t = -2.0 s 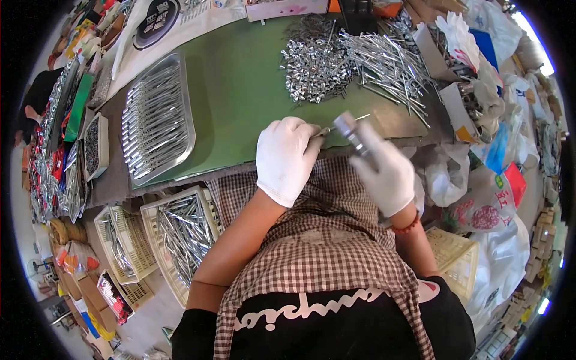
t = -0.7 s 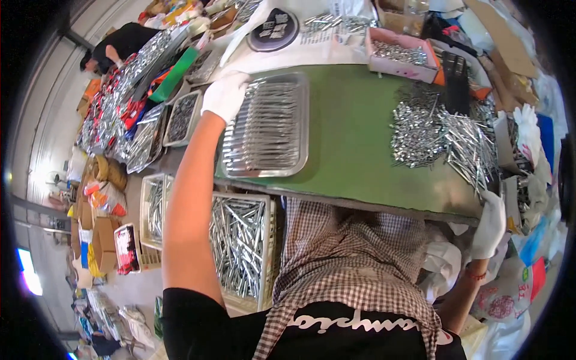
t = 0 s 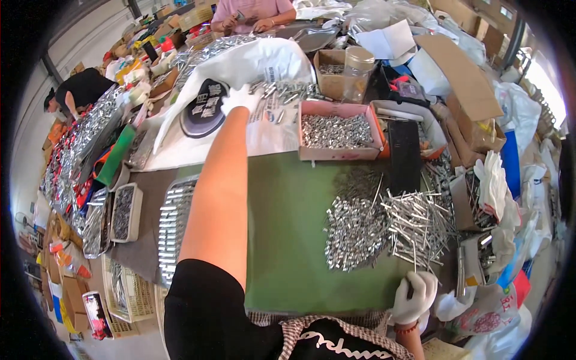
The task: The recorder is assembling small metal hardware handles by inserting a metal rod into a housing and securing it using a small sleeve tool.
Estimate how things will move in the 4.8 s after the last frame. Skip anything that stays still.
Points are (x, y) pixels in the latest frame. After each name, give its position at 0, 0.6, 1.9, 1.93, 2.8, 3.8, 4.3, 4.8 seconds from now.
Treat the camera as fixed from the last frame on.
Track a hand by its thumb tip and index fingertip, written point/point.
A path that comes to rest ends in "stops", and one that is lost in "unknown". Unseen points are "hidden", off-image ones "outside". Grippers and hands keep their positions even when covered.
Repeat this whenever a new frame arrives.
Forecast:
handful of metal housings: (273, 90) (277, 92) (309, 221) (309, 222) (288, 230) stops
thin metal rod: hidden hidden (421, 245) (422, 245) (367, 284) (368, 287) stops
left hand: (265, 90)/(249, 85) (276, 94)/(267, 90) (307, 231)/(302, 215) (304, 232)/(301, 218) (335, 294)/(337, 288) (343, 296)/(347, 287) unknown
right hand: (404, 282)/(411, 275) (402, 283)/(406, 276) (413, 265)/(416, 256) (415, 266)/(417, 255) (381, 287)/(377, 281) (376, 279)/(373, 275) (370, 255)/(370, 251) (363, 290)/(359, 286)

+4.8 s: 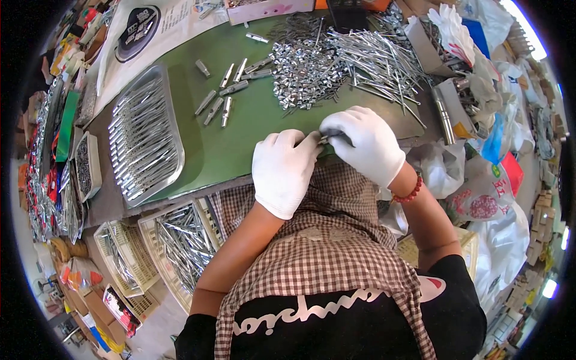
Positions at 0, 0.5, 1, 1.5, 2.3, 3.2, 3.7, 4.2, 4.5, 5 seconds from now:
cylindrical steel sleeve tool: (444, 115) (444, 115) (424, 113) (344, 146) (418, 83) (430, 106) stops
short metal housing: (322, 139) (322, 139) (322, 139) (321, 137) (286, 147) (122, 103) hidden hidden hidden hidden
thin metal rod: (334, 136) (341, 133) (349, 130) (354, 120) (321, 134) (143, 89) hidden hidden hidden hidden
short metal housing: (203, 68) (203, 68) (203, 68) (203, 68) (203, 68) (203, 68) (202, 66) (276, 134) (305, 140) (316, 142)
thin metal rod: hidden hidden hidden hidden hidden hidden (374, 122) (360, 128) (352, 131) (338, 136)
left hand: (314, 151)/(314, 140) (310, 148)/(310, 139) (315, 148)/(314, 136) (314, 148)/(315, 135) (284, 150)/(285, 142) (121, 104)/(126, 101) (194, 72)/(202, 63) (269, 141)/(270, 130) (294, 148)/(296, 141) (309, 149)/(309, 141)
right hand: (333, 137)/(326, 131) (337, 150)/(329, 132) (423, 123)/(435, 98) (358, 178)/(354, 138) (415, 86)/(415, 71) (438, 83)/(432, 72) (387, 131)/(383, 119) (419, 114)/(421, 112) (411, 89)/(412, 83) (357, 138)/(350, 133)

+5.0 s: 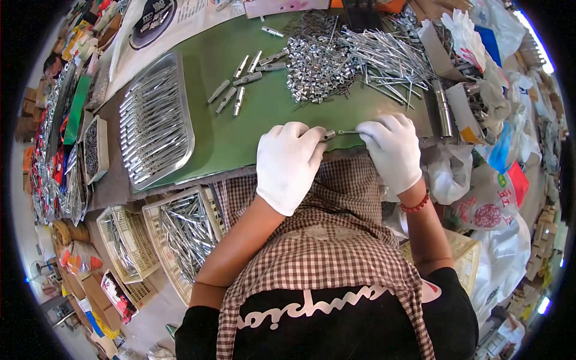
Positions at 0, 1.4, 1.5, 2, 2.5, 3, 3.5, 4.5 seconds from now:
cylindrical steel sleeve tool: (442, 108) (442, 108) (442, 108) (442, 108) (442, 108) (442, 108) (442, 108) (417, 111)
thin metal rod: (349, 132) (349, 129) (349, 130) (350, 129) (352, 128) (337, 137) (340, 132) (358, 128)
right hand: (367, 135)/(361, 130) (353, 96)/(354, 93) (353, 96)/(352, 94) (353, 92)/(352, 89) (349, 94)/(344, 90) (344, 135)/(338, 129) (343, 133)/(338, 127) (403, 134)/(421, 102)

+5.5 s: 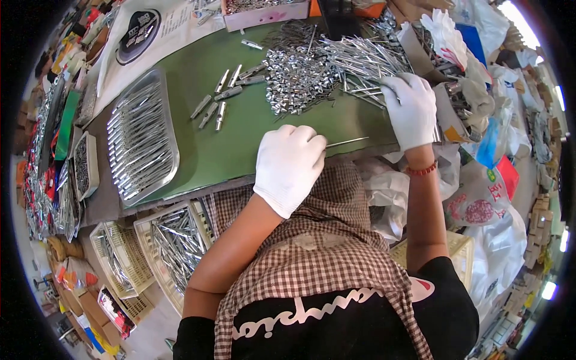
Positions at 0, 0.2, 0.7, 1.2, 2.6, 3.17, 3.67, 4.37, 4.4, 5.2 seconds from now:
thin metal rod: (347, 141) (332, 143) (134, 98) hidden hidden hidden hidden hidden hidden hidden
short metal housing: (201, 106) (201, 106) (201, 106) (201, 106) (311, 147) (311, 147) (312, 146) (307, 150) (307, 150) (307, 142)
thin metal rod: hidden hidden hidden hidden (322, 144) (335, 138) (331, 139) (327, 138) (327, 138) (322, 137)
left hand: (319, 151)/(319, 147) (300, 149)/(300, 144) (113, 115)/(115, 108) (131, 103)/(132, 99) (303, 154)/(304, 147) (303, 156)/(305, 147) (304, 154)/(305, 146) (302, 156)/(302, 147) (302, 156)/(302, 148) (302, 151)/(302, 139)
right hand: (386, 89)/(386, 80) (372, 80)/(377, 72) (391, 98)/(391, 92) (375, 118)/(371, 106) (335, 142)/(331, 137) (338, 105)/(337, 101) (338, 125)/(331, 118) (322, 148)/(324, 148) (321, 148)/(325, 147) (332, 133)/(333, 127)

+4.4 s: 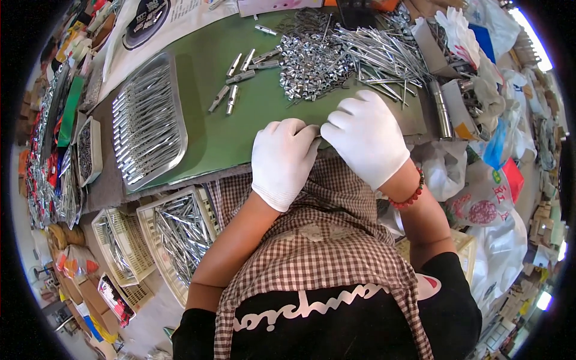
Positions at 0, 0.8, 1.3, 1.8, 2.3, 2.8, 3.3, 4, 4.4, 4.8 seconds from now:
cylindrical steel sleeve tool: (441, 110) (441, 110) (441, 110) (441, 110) (441, 110) (441, 110) (424, 104) (355, 134) (436, 112) (444, 117)
short metal housing: (319, 137) (320, 128) (320, 125) (319, 127) (318, 127) (317, 128) (317, 128) (324, 127) (249, 103) (190, 90)
thin metal rod: (339, 126) (335, 125) (329, 124) (327, 124) (334, 123) (331, 124) (346, 117) (360, 110) (348, 114) (246, 83)
left hand: (313, 142)/(313, 134) (313, 138)/(314, 125) (312, 133)/(312, 125) (311, 135)/(312, 126) (310, 134)/(311, 124) (308, 134)/(308, 125) (311, 136)/(310, 128) (315, 136)/(313, 131) (324, 133)/(321, 128) (224, 116)/(222, 113)
right hand: (333, 135)/(337, 135) (344, 120)/(346, 115) (334, 125)/(334, 119) (335, 127)/(333, 119) (336, 123)/(339, 116) (334, 126)/(335, 116) (416, 111)/(426, 87) (352, 161)/(363, 117) (429, 119)/(440, 99) (388, 85)/(386, 78)

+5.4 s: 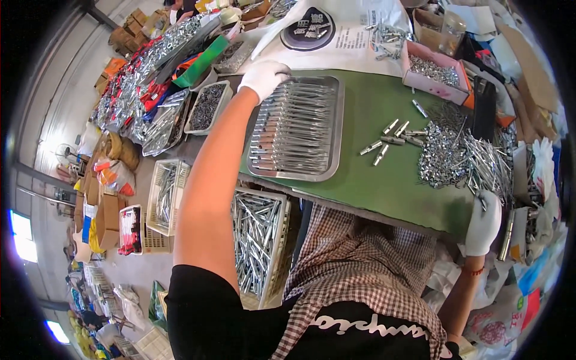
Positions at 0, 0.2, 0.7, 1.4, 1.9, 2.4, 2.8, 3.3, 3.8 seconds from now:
cylindrical steel sleeve tool: (507, 234) (507, 234) (507, 234) (507, 234) (507, 234) (507, 234) (507, 234) (507, 234) (461, 230)
short metal housing: (392, 139) (392, 139) (398, 140) (431, 211) stops
thin metal rod: (480, 200) (481, 207) (448, 208) (438, 213) (440, 215) (444, 215) (440, 214) (443, 214) (445, 214)
left hand: (286, 76)/(286, 74) (290, 78)/(291, 75) (387, 127)/(392, 122) (421, 212)/(426, 209) stops
right hand: (479, 201)/(483, 196) (478, 210)/(482, 204) (453, 217)/(454, 207) (447, 219)/(447, 213) (450, 211)/(451, 207) (457, 194)/(458, 190) (441, 214)/(440, 208) (446, 223)/(447, 212) (448, 244)/(469, 217)

